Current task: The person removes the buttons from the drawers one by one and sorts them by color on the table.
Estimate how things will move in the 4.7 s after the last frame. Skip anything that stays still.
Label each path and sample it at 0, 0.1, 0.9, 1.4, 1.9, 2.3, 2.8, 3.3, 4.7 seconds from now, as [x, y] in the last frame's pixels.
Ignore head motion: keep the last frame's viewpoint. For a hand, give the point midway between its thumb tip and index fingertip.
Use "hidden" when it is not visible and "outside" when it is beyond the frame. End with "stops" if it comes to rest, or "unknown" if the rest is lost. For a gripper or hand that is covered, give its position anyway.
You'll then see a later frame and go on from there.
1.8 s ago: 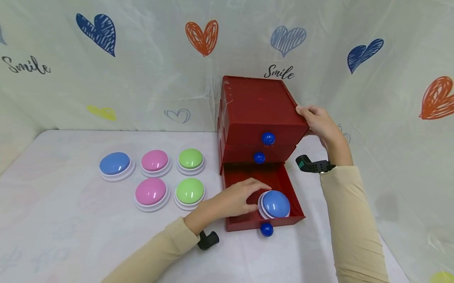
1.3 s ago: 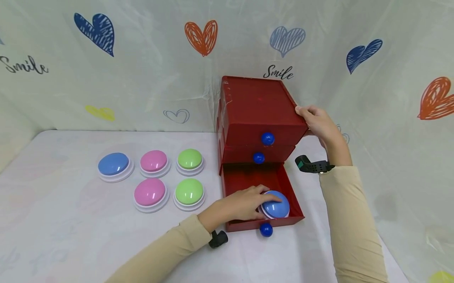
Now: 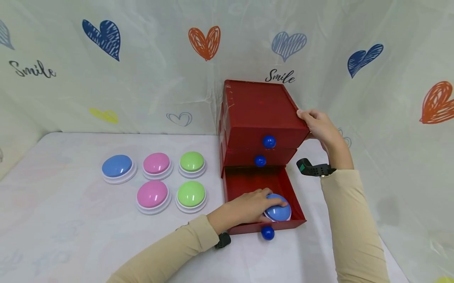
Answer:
blue button with white base: [276, 208] [276, 208] [272, 205] [264, 194] [235, 184] [206, 174] [174, 172] [149, 175] [104, 189]
left hand: [279, 217] [279, 218] [275, 214] [267, 201] [237, 190] [207, 182] [172, 179] [147, 181] [105, 191]

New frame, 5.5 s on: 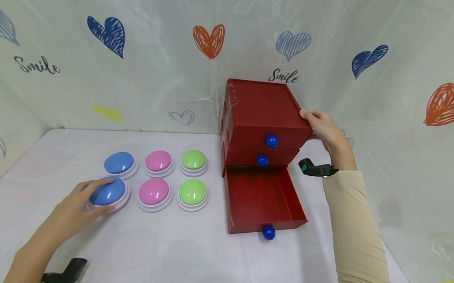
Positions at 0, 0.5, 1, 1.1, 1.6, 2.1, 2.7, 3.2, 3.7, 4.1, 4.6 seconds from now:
left hand: [108, 194] [110, 195] [110, 196] [110, 196] [108, 197] [107, 197] [118, 189] [199, 212] [255, 248] [269, 247] [270, 244]

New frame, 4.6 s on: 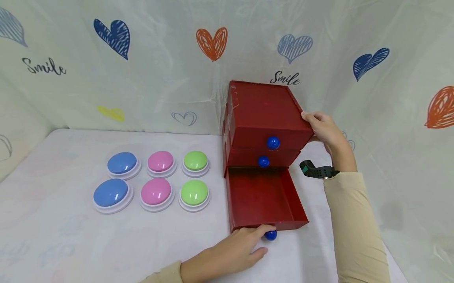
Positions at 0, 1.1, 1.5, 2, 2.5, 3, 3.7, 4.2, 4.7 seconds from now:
red drawer with blue knob: [265, 200] [262, 193] [261, 189] [260, 184] [258, 180] [258, 175] [256, 172] stops
left hand: [271, 244] [266, 226] [264, 214] [260, 203] [258, 192] [257, 182] [256, 177] stops

